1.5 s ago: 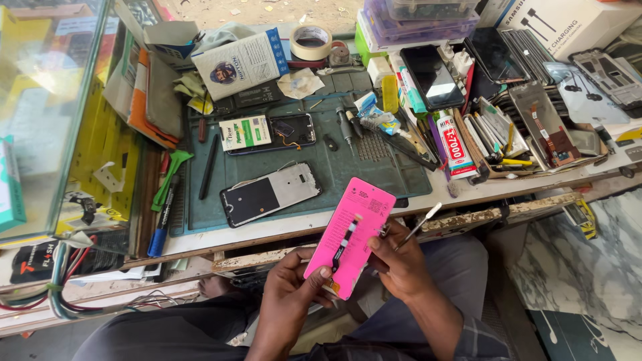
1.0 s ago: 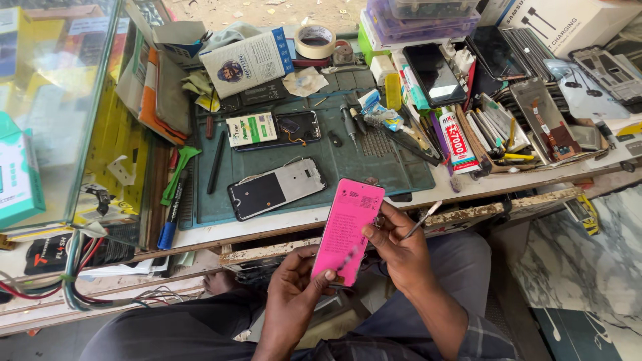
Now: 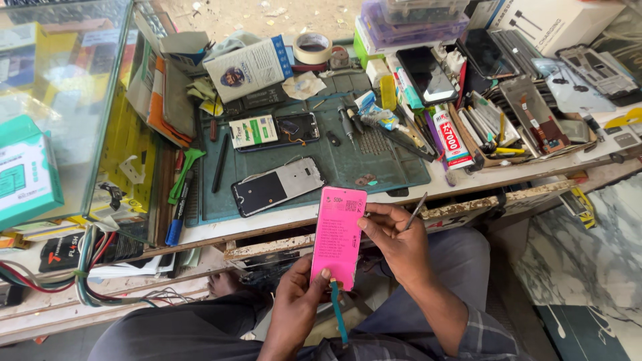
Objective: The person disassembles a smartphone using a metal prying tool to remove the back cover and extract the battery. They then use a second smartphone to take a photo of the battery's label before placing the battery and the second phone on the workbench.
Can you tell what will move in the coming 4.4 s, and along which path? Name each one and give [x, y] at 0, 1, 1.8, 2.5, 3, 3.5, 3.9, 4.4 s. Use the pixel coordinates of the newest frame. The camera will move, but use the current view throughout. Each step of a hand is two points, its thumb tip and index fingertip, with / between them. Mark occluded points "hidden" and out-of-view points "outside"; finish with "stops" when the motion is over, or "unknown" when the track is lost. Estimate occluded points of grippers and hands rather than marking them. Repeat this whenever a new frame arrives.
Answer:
pink-backed phone display panel with flex cable: [338, 239] [323, 252] [295, 286] [287, 287] [279, 240] [306, 222] [314, 230] [313, 231]
smartphone in black case: [426, 74] [426, 74] [426, 71] [438, 71] [434, 168] [414, 199] [409, 213] [405, 215]
thin metal prying tool: [410, 221] [379, 150] [376, 158] stops
left hand: [330, 271]/[336, 261] [329, 289]/[316, 259] [311, 322]/[295, 291] [253, 308]/[273, 279] [296, 266]/[272, 227] [326, 262]/[297, 212] [333, 271]/[301, 221] [329, 268]/[301, 223]
right hand: [363, 224]/[363, 210] [385, 158]/[391, 151] [413, 90]/[442, 70] [423, 101]/[466, 35] [435, 183]/[428, 158] [481, 200]/[410, 177] [477, 217]/[403, 194] [470, 217]/[395, 197]

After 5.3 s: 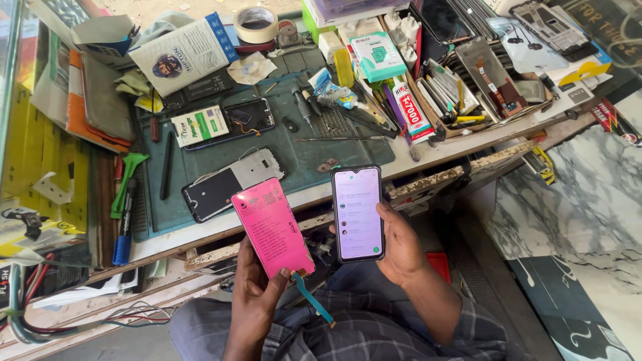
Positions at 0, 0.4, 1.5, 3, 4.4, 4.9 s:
smartphone in black case: [358, 214] [360, 215] [361, 220] [355, 210] [370, 219] [364, 214]
right hand: [381, 204]/[350, 197] [386, 202]/[352, 199] [386, 201]/[353, 198] [373, 233]/[354, 192] [362, 217]/[361, 202] [368, 218]/[360, 196]

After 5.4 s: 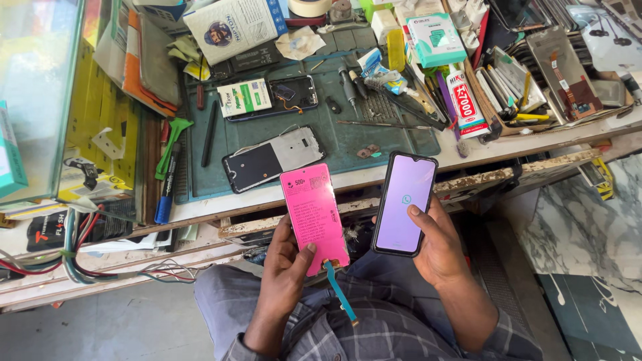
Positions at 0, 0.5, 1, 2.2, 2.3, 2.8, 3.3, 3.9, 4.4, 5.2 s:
pink-backed phone display panel with flex cable: [314, 219] [312, 216] [307, 216] [326, 210] [326, 213] [326, 216] [323, 220] stops
left hand: [314, 247]/[302, 210] [308, 237]/[298, 205] [306, 240]/[298, 207] [314, 250]/[306, 200] [316, 254]/[309, 202] [316, 257]/[313, 205] [315, 260]/[312, 210] [314, 262]/[310, 211] stops
right hand: [411, 208]/[402, 186] [412, 214]/[398, 186] [430, 221]/[397, 185] [432, 230]/[413, 187] [430, 231]/[414, 185] [428, 230]/[413, 187] [419, 225]/[406, 187] [416, 227]/[402, 190] [415, 230]/[401, 191] [419, 234]/[403, 192]

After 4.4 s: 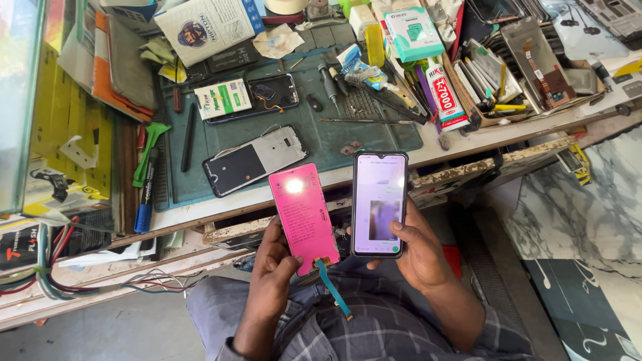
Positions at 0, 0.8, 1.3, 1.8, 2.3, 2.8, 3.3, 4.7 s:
pink-backed phone display panel with flex cable: [304, 218] [305, 218] [304, 217] [304, 218] [305, 220] [307, 208] [337, 162] [331, 147]
smartphone in black case: [379, 205] [380, 204] [381, 204] [382, 205] [388, 206] [394, 202] [432, 203] [363, 226]
left hand: [298, 263]/[289, 211] [299, 264]/[293, 211] [298, 264]/[291, 210] [299, 263]/[292, 213] [292, 261]/[293, 214] [272, 233]/[293, 200] [301, 182]/[324, 152] [262, 148]/[327, 137]
right hand: [395, 224]/[381, 186] [399, 227]/[383, 187] [398, 232]/[384, 184] [405, 212]/[383, 189] [407, 212]/[385, 198] [420, 216]/[392, 192] [482, 231]/[427, 198] [410, 251]/[367, 213]

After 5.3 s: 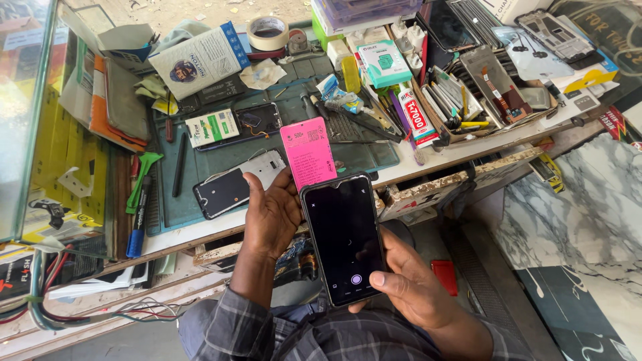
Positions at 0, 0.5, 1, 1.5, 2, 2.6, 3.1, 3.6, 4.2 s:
right hand: [374, 274]/[348, 227] [368, 281]/[349, 228] [365, 281]/[351, 230] [362, 280]/[352, 226] stops

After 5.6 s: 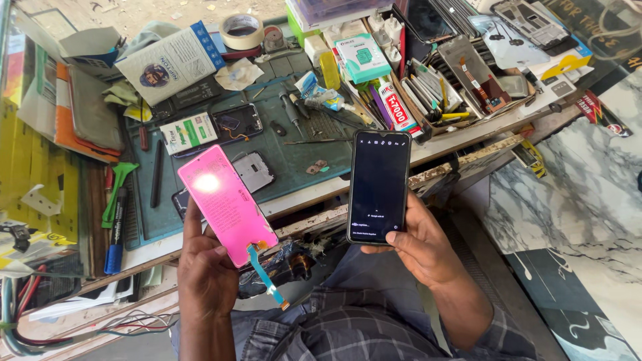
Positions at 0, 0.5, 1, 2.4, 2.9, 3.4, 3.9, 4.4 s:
pink-backed phone display panel with flex cable: [228, 205] [228, 204] [237, 207] [280, 206] [281, 208] [271, 210] [267, 216] [265, 219]
smartphone in black case: [379, 187] [374, 188] [381, 180] [361, 49] stops
left hand: [222, 250]/[206, 196] [237, 257]/[190, 195] [268, 262]/[198, 191] [288, 236]/[241, 184] [293, 240]/[249, 190] [285, 240]/[239, 194] [280, 244]/[237, 198] [279, 247]/[239, 201]
right hand: [388, 232]/[382, 182] [388, 236]/[378, 179] [392, 201]/[385, 173] [327, 172]/[320, 156] [324, 223]/[316, 200] [326, 230]/[324, 228] [339, 210]/[333, 203] [350, 146]/[348, 137]

